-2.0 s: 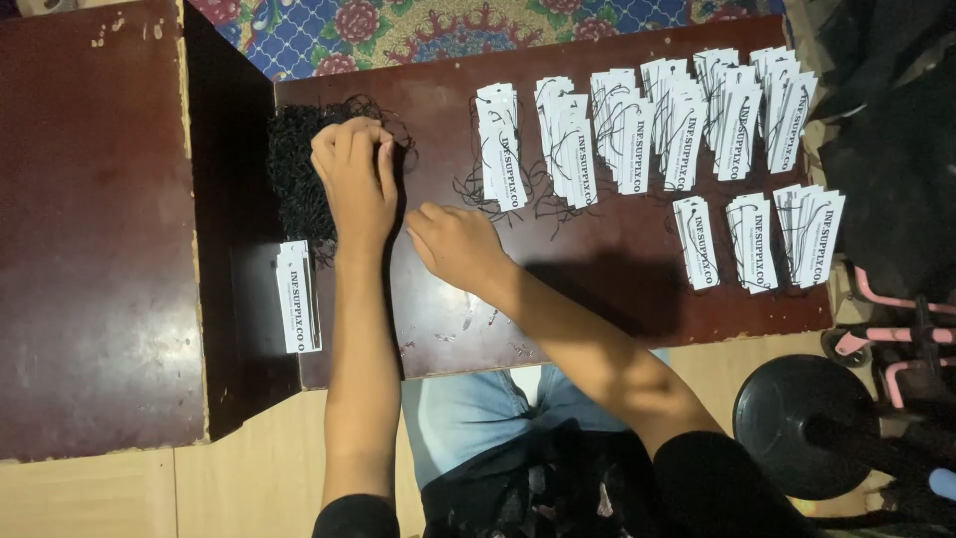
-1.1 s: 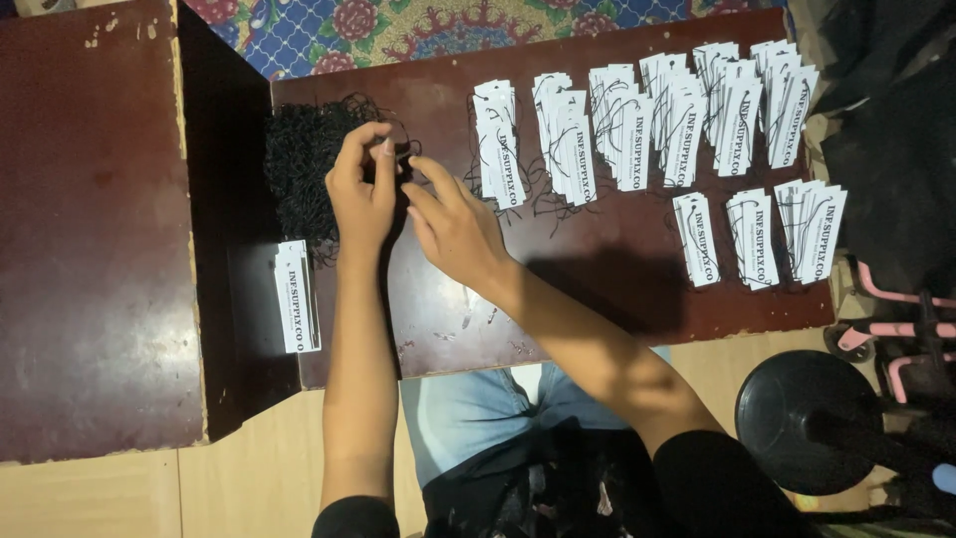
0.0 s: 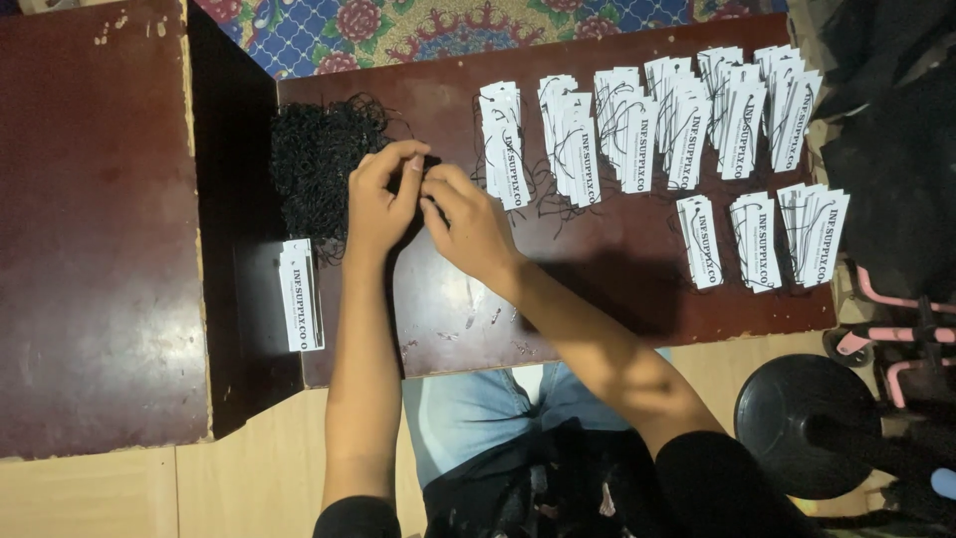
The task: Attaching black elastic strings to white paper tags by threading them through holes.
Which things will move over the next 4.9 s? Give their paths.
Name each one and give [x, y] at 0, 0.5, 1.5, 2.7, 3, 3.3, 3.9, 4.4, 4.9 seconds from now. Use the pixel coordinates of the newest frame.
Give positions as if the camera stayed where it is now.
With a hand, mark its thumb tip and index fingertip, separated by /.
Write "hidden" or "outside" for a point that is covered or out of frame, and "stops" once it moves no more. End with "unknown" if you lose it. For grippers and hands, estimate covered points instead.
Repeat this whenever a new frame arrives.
white paper tag: [299, 294] [299, 294] [299, 294] [299, 294] [299, 294] [299, 300] [464, 170] stops
black elastic string: [426, 167] [424, 179] [401, 183] [417, 139] [417, 150] [418, 149] [423, 138] [437, 147] [444, 152]
left hand: [415, 157]/[429, 151] [429, 161]/[436, 183] [380, 139]/[391, 146] [411, 135]/[411, 136] [406, 134]/[408, 138] [405, 135]/[411, 138] [415, 132]/[421, 134] [432, 148]/[438, 142] [442, 162]/[453, 153]
right hand: [422, 196]/[422, 192] [424, 195]/[419, 198] [406, 249]/[404, 254] [360, 240]/[366, 234] [298, 283]/[303, 259] [314, 279]/[294, 249] [478, 152]/[464, 123] [469, 161]/[458, 150] [470, 162]/[457, 149]

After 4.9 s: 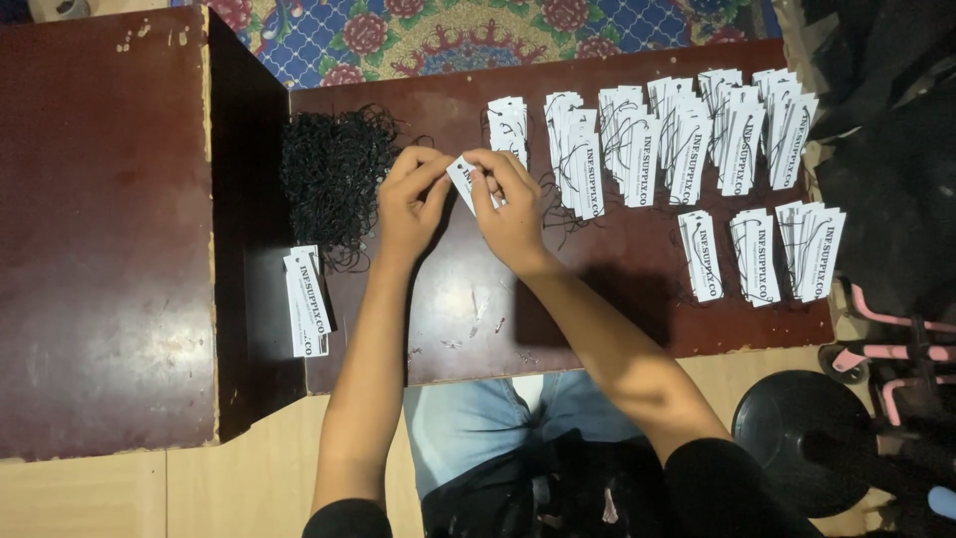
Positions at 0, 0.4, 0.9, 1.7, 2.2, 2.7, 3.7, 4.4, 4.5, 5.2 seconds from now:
white paper tag: [468, 182] [465, 182] [472, 200] [448, 167] [432, 162] [421, 162] [456, 179] [459, 175] [464, 171] [652, 200]
black elastic string: [453, 161] [455, 163] [464, 165] [457, 174] [437, 174] [422, 171] [455, 176] [460, 176] [465, 173] [616, 219]
left hand: [450, 171]/[461, 163] [452, 169]/[459, 163] [454, 176]/[472, 166] [425, 155]/[429, 146] [410, 148]/[408, 140] [388, 146]/[386, 140] [441, 163]/[440, 162] [440, 165]/[437, 164] [426, 161]/[432, 159] [391, 137]/[402, 152]
right hand: [478, 172]/[466, 159] [470, 170]/[460, 159] [471, 166]/[468, 163] [483, 177]/[480, 180] [450, 206]/[447, 207] [450, 206]/[445, 203] [445, 205]/[459, 189] [455, 185]/[467, 180] [458, 183]/[469, 175] [635, 216]/[656, 215]

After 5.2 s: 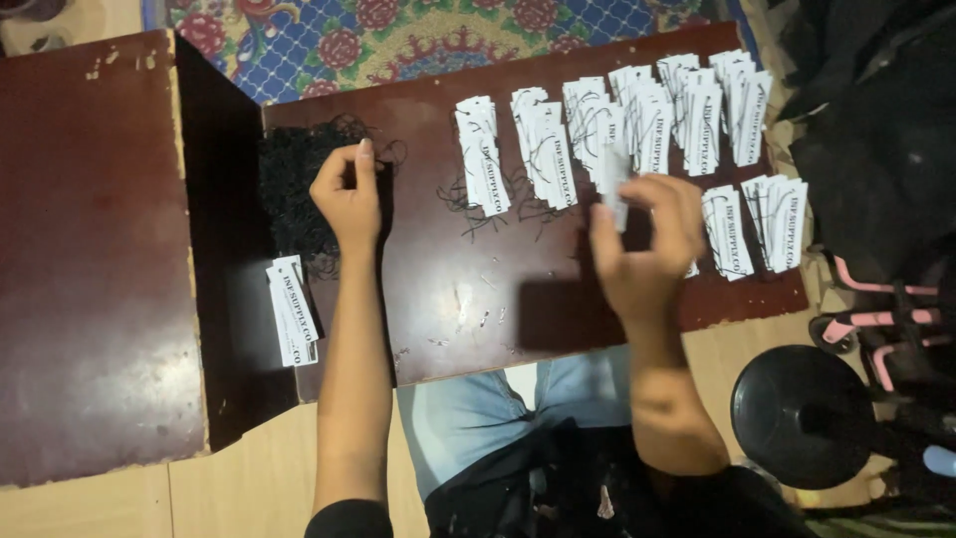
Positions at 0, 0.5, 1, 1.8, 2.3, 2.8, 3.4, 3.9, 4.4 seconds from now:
white paper tag: [614, 182] [684, 233] stops
black elastic string: [587, 206] [686, 229] [679, 225] hidden hidden hidden hidden hidden hidden
left hand: [363, 143]/[375, 156] [366, 141]/[376, 155] [365, 140]/[378, 155] [361, 148]/[362, 134] [354, 150]/[349, 138] [371, 165]/[362, 142] [381, 168]/[379, 167] [366, 144]/[368, 144] [379, 149]/[378, 140]
right hand: [599, 200]/[619, 197] [672, 249]/[691, 240] [668, 249]/[688, 242] [459, 233]/[463, 219] [400, 249]/[398, 244] [397, 252]/[393, 240] stops

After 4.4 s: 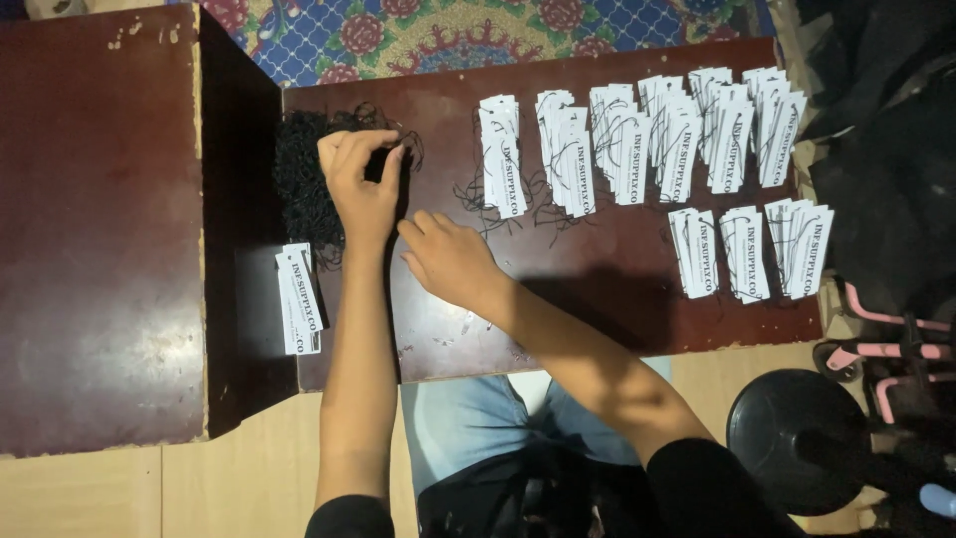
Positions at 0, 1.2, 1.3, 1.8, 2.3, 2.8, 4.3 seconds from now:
black elastic string: [411, 148] [420, 163] [414, 161] [416, 168] [414, 170] [417, 172] [401, 186]
left hand: [400, 143]/[399, 134] [405, 147]/[398, 160] [398, 144]/[394, 159] [408, 152]/[403, 176] [407, 152]/[412, 173] [402, 154]/[421, 158] [388, 140]/[385, 133]
right hand: [410, 252]/[403, 230] [401, 253]/[404, 232] [397, 240]/[401, 224] [408, 204]/[398, 196] [417, 191]/[408, 183] [427, 187]/[413, 187] [406, 223]/[437, 251]

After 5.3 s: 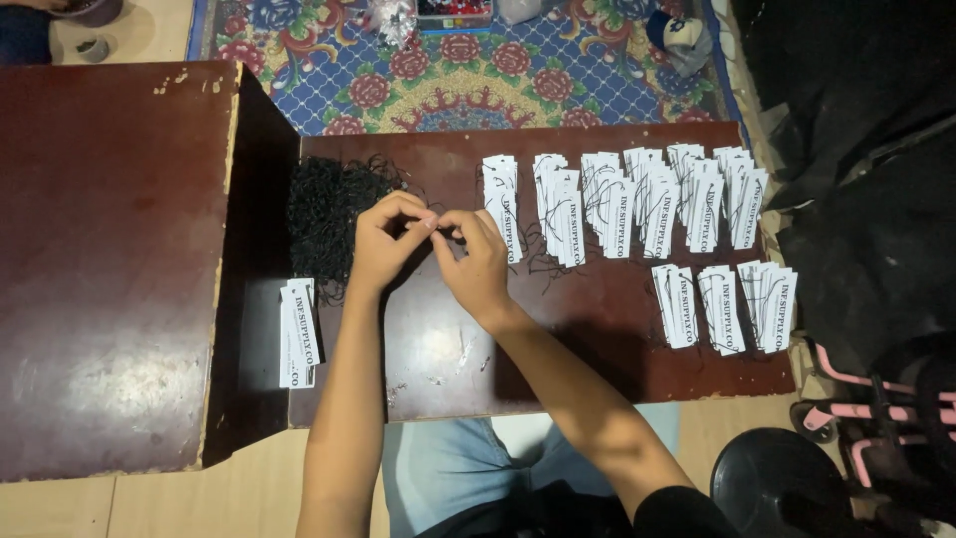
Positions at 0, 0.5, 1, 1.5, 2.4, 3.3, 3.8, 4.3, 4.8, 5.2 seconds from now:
white paper tag: [302, 326] [302, 326] [302, 326] [299, 292] [277, 291] [436, 207] [435, 206] [437, 220] stops
black elastic string: [436, 224] [442, 227] [442, 228] [415, 246] [417, 247] [448, 223] [452, 212] [458, 208] stops
left hand: [437, 218]/[434, 216] [440, 223]/[438, 222] [440, 227]/[439, 226] [318, 291]/[292, 280] [300, 333]/[294, 312] [436, 216]/[440, 206] [438, 208]/[440, 190] [455, 216]/[450, 195] [452, 215]/[446, 194] [451, 214]/[454, 194]
right hand: [434, 231]/[441, 228] [444, 231]/[448, 228] [448, 228]/[441, 230] [441, 235]/[433, 240] [442, 237]/[433, 242] [455, 225]/[450, 229] [462, 218]/[459, 217] [467, 216]/[461, 211] [466, 212]/[452, 203] [462, 209]/[454, 204]

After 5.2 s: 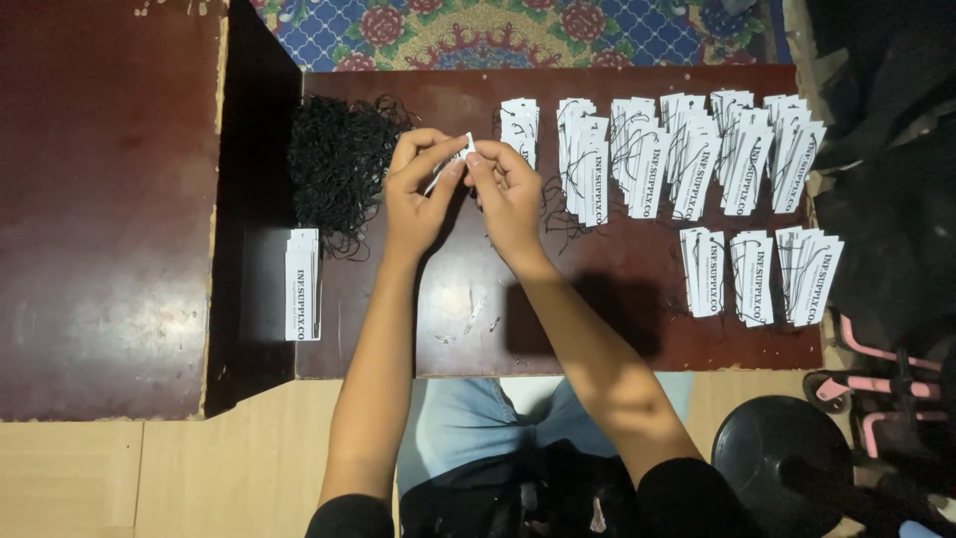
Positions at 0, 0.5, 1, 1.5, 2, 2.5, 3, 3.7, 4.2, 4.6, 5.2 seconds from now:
white paper tag: [450, 163] [456, 153] [454, 162] [458, 155] [453, 161] [492, 131] [516, 142] [476, 146] [461, 137] [458, 132] [477, 122]
black elastic string: [471, 148] [469, 153] [464, 159] [463, 159] [453, 153] [436, 157] [537, 131] [484, 136] [465, 133] [461, 129] [483, 118]
left hand: [461, 161]/[465, 137] [460, 158]/[468, 148] [461, 161]/[459, 160] [459, 159]/[460, 156] [433, 146]/[437, 157] [383, 142]/[411, 159] [427, 156]/[417, 185] [464, 161]/[463, 169] [454, 156]/[454, 161] [454, 153]/[453, 158] [426, 134]/[451, 156]
right hand: [474, 155]/[465, 149] [479, 156]/[466, 151] [474, 160]/[462, 154] [475, 159]/[463, 155] [474, 158]/[464, 157] [540, 130]/[531, 130] [568, 131]/[554, 129] [498, 141]/[493, 139] [477, 153]/[478, 146] [478, 151]/[480, 146] [497, 150]/[495, 138]

